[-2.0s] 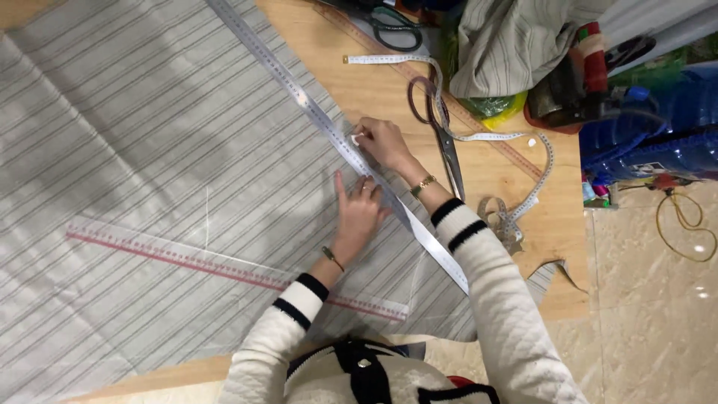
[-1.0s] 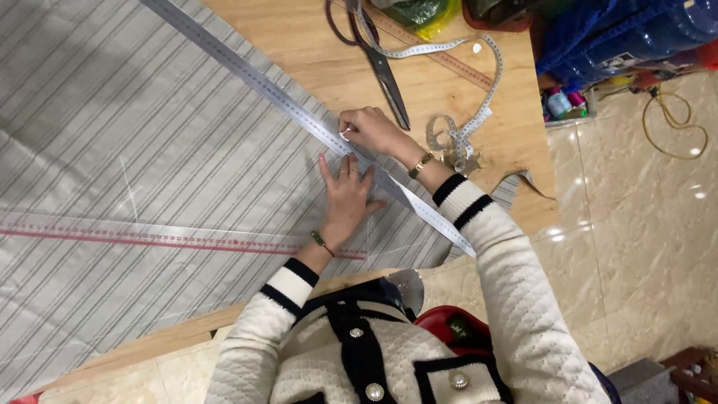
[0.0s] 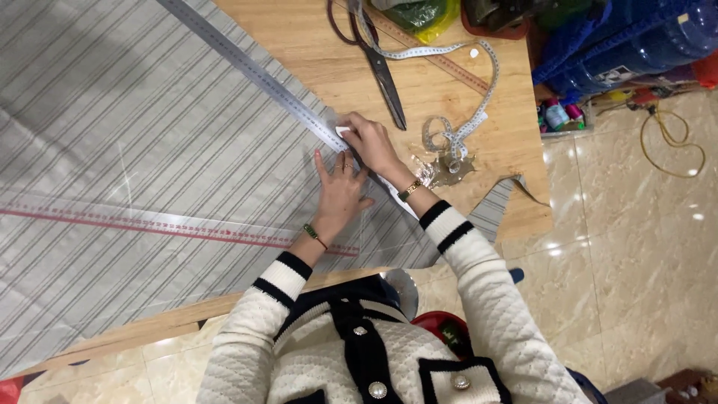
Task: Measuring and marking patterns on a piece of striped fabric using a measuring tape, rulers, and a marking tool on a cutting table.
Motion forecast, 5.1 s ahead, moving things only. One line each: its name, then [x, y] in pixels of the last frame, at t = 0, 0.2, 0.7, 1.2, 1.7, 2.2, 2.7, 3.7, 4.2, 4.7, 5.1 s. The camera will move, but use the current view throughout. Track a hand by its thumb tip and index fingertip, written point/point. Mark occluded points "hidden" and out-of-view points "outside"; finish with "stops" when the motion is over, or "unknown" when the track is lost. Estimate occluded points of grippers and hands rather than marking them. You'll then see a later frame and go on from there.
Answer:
long steel ruler: [289, 103] [284, 99] [286, 95] [404, 37] [376, 80] [375, 90] [392, 56] [380, 50] stops
white measuring tape: [486, 47] [486, 47] [486, 47] [486, 47] [486, 47] [486, 47] [486, 47] [410, 186] [430, 292] [419, 322] [438, 210]
white tailor's chalk: [342, 131] [365, 159] [390, 190] [477, 124] [452, 145] [443, 153] [465, 109] [419, 269] [505, 266] [632, 263] [649, 192]
left hand: [371, 201]/[365, 170] [369, 197]/[364, 168] [324, 233]/[322, 211] [305, 247]/[295, 225] [303, 253]/[292, 232] [304, 254]/[293, 234] [302, 254]/[292, 235] [321, 252]/[315, 226] [363, 227]/[416, 235] [408, 371]/[421, 388] [232, 322]/[258, 264]
right hand: [341, 136]/[339, 127] [361, 160]/[366, 158] [389, 189]/[394, 190] [480, 124]/[480, 133] [451, 146]/[457, 145] [440, 152]/[446, 151] [462, 110]/[466, 112] [430, 270]/[424, 266] outside [624, 270]/[627, 267] [641, 199]/[640, 187]

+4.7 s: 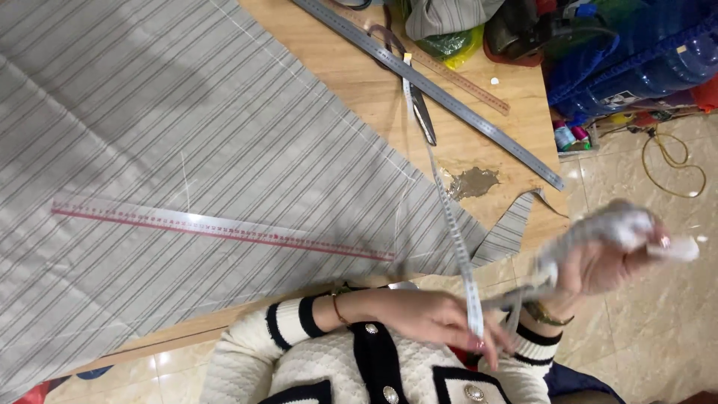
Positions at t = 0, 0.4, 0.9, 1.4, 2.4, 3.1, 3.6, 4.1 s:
white measuring tape: [473, 309] [493, 202] [364, 222] [339, 225] [331, 178] [306, 120] [303, 101] [296, 110]
white tailor's chalk: [675, 248] [684, 188] [486, 204] [352, 216] [441, 231] [403, 211] [398, 194] [411, 197]
left hand: [476, 346]/[487, 362] [356, 277]/[380, 228] [277, 162]/[299, 158] [343, 168]/[356, 164] [186, 93]/[204, 103] [199, 51]/[160, 38] [190, 8]/[151, 10] [170, 29]/[118, 11]
right hand: [667, 255]/[671, 252] [677, 194]/[675, 184] [519, 183]/[527, 177] [348, 219]/[352, 216] [441, 229]/[444, 230] [404, 207]/[410, 213] [399, 192]/[404, 197] [413, 195]/[416, 199]

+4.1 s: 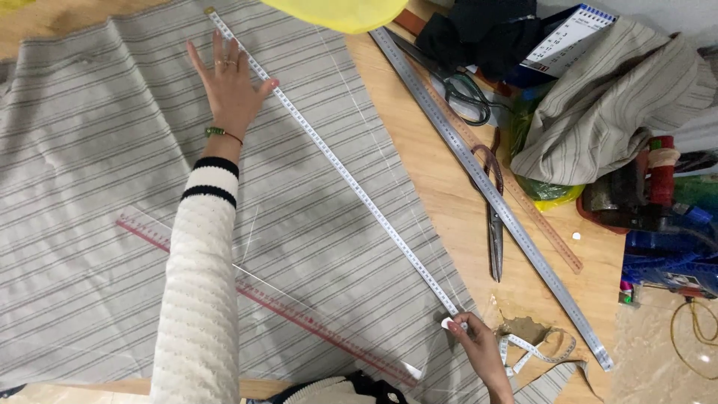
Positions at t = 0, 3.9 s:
white measuring tape: [370, 205] [385, 249]
white tailor's chalk: [447, 323] [505, 329]
left hand: [281, 80]/[242, 50] [284, 140]/[240, 100]
right hand: [450, 323]/[451, 329] [470, 340]/[469, 330]

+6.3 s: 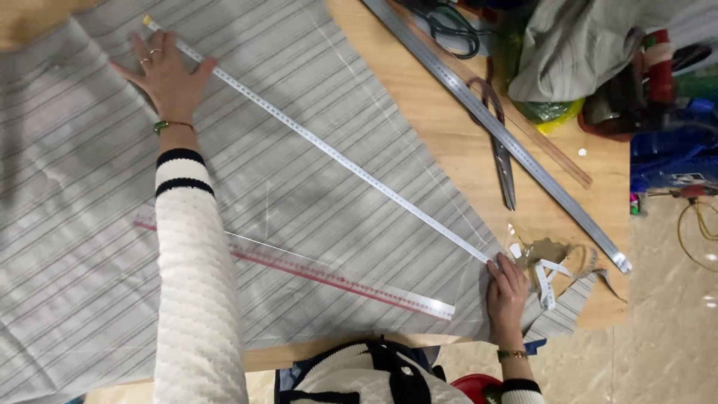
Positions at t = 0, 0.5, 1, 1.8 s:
white measuring tape: [376, 183] [375, 187] [381, 185] [316, 140]
white tailor's chalk: [515, 250] [515, 250] [515, 243] [154, 14]
right hand: [499, 274]/[489, 262] [508, 267]/[505, 258] [515, 243]/[523, 248] [169, 20]/[165, 16]

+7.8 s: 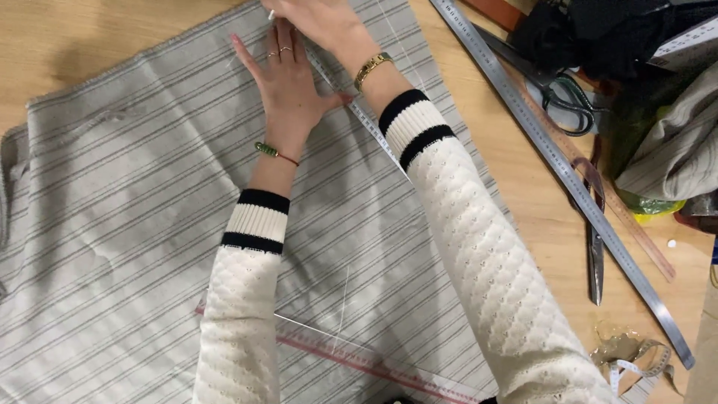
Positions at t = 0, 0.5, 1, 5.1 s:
white measuring tape: [390, 151] [440, 221] [456, 224] [455, 334]
white tailor's chalk: hidden [350, 48] [520, 330] outside
left hand: [360, 95]/[291, 21] [354, 100]/[289, 29] [317, 176]/[248, 134] unknown

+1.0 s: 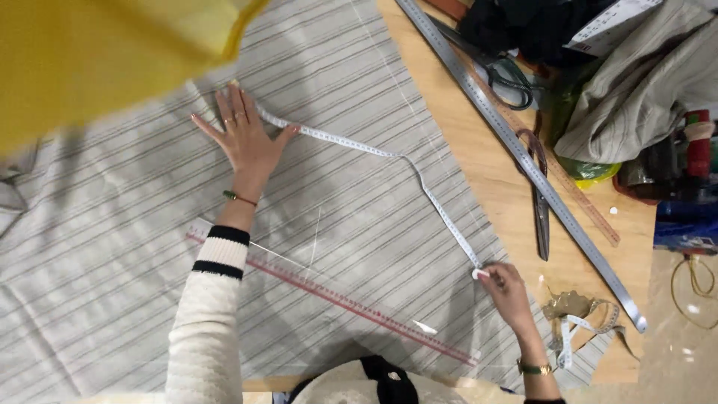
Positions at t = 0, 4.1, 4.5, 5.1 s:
white measuring tape: [415, 171] [416, 268] [403, 263] [387, 251]
white tailor's chalk: [478, 274] [507, 342] [506, 337] [504, 326]
right hand: [476, 273]/[478, 269] [507, 344]/[506, 332] [508, 340]/[505, 327] [505, 329]/[503, 321]

